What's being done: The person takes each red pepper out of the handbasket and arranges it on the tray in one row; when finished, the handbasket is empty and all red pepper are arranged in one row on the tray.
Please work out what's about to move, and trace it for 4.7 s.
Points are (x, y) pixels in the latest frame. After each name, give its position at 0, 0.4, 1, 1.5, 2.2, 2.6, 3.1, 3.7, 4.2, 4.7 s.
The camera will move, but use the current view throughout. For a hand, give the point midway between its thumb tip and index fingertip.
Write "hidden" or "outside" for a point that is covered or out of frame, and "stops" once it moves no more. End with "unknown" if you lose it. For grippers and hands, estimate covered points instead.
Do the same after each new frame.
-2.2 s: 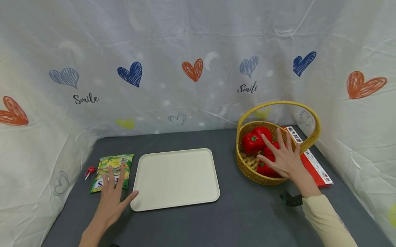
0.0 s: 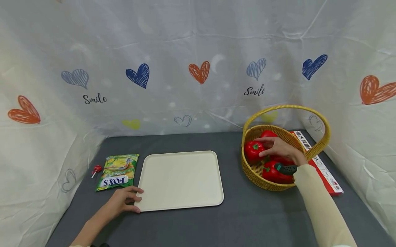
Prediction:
red bell pepper: (254, 151) (255, 151) (260, 149) (248, 153) (215, 154) (198, 156) (177, 157) (155, 155) (149, 154) (148, 154)
right hand: (256, 148) (257, 147) (263, 145) (251, 147) (217, 149) (199, 151) (177, 152) (154, 151) (148, 150) (148, 149)

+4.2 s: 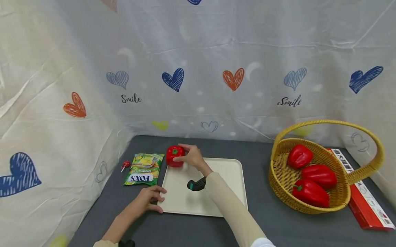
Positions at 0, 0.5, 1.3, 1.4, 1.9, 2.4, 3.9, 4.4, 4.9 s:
red bell pepper: (311, 193) (311, 193) (311, 193) (311, 193) (311, 193) (311, 193) (293, 183) (297, 184) (301, 176)
right hand: (174, 152) (174, 151) (208, 154) (219, 156) (278, 165) (304, 185) (296, 179) (302, 180) (308, 174)

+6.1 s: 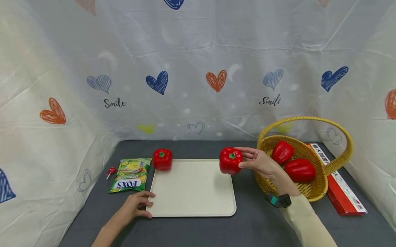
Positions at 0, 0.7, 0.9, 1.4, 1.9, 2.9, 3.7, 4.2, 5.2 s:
red bell pepper: (231, 161) (210, 159) (203, 159) (189, 160) (182, 159) stops
right hand: (236, 156) (214, 156) (207, 155) (192, 156) (186, 156) (184, 156) (203, 155) (253, 159) (308, 162)

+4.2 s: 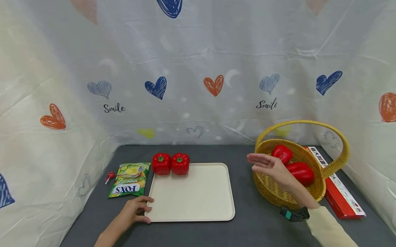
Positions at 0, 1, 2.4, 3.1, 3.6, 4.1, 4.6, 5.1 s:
red bell pepper: (300, 174) (300, 174) (270, 176) (270, 175) (268, 170) (271, 169) (271, 168) (274, 168)
right hand: (251, 162) (305, 165) (275, 176) (269, 174) (270, 167) (273, 165) (273, 165) (278, 164)

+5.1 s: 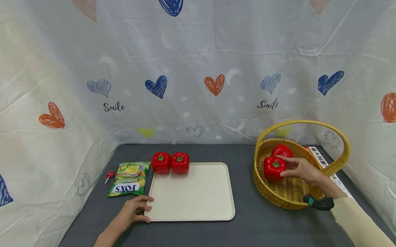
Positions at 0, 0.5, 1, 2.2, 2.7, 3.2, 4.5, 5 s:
red bell pepper: (275, 168) (275, 165) (249, 166) (208, 165) (200, 163) stops
right hand: (278, 165) (279, 161) (252, 162) (209, 161) (200, 159) (199, 158) (285, 153) (287, 149)

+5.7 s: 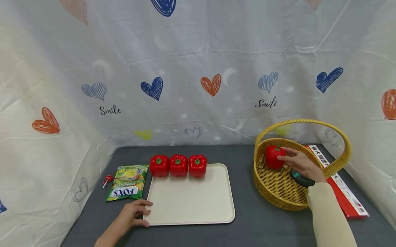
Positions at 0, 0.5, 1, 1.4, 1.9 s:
red bell pepper: (275, 156) (275, 160) (277, 165) (264, 162) (238, 161)
right hand: (278, 153) (277, 158) (280, 162) (266, 160) (243, 159)

